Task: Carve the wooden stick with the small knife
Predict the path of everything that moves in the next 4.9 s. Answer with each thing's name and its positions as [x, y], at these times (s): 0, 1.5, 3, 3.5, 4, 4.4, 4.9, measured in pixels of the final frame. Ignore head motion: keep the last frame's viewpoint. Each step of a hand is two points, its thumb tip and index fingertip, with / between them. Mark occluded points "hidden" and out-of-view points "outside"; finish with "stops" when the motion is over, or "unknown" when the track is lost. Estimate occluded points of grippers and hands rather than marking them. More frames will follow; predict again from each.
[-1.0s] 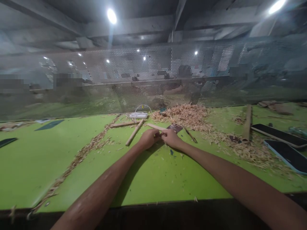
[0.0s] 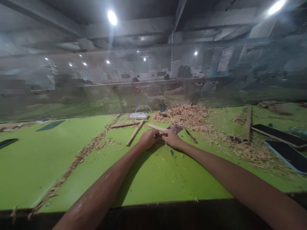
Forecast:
left hand: [158, 137]/[158, 138] [158, 133]/[156, 138] [159, 134]/[156, 138] [158, 134]/[157, 138] [159, 134]/[157, 138] [159, 134]/[157, 138] [158, 130]/[160, 130]
right hand: [164, 137]/[164, 141] [191, 121]/[188, 120] [190, 121]/[188, 121] [192, 115]/[189, 113] [193, 115]/[191, 109] [194, 113]/[194, 108] [183, 115]/[181, 111]

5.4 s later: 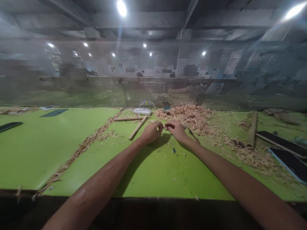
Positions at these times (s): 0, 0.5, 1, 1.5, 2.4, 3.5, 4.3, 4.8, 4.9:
left hand: [161, 127]/[162, 129] [158, 129]/[159, 131] [158, 130]/[159, 131] [157, 131]/[159, 132] [158, 132]/[159, 133] [157, 133]/[158, 134] [159, 131]/[160, 130] [158, 132]/[161, 133] [158, 133]/[160, 134]
right hand: [168, 127]/[164, 126] [167, 128]/[163, 128] [165, 129]/[163, 131] [165, 130]/[163, 132] [166, 131]/[163, 134] stops

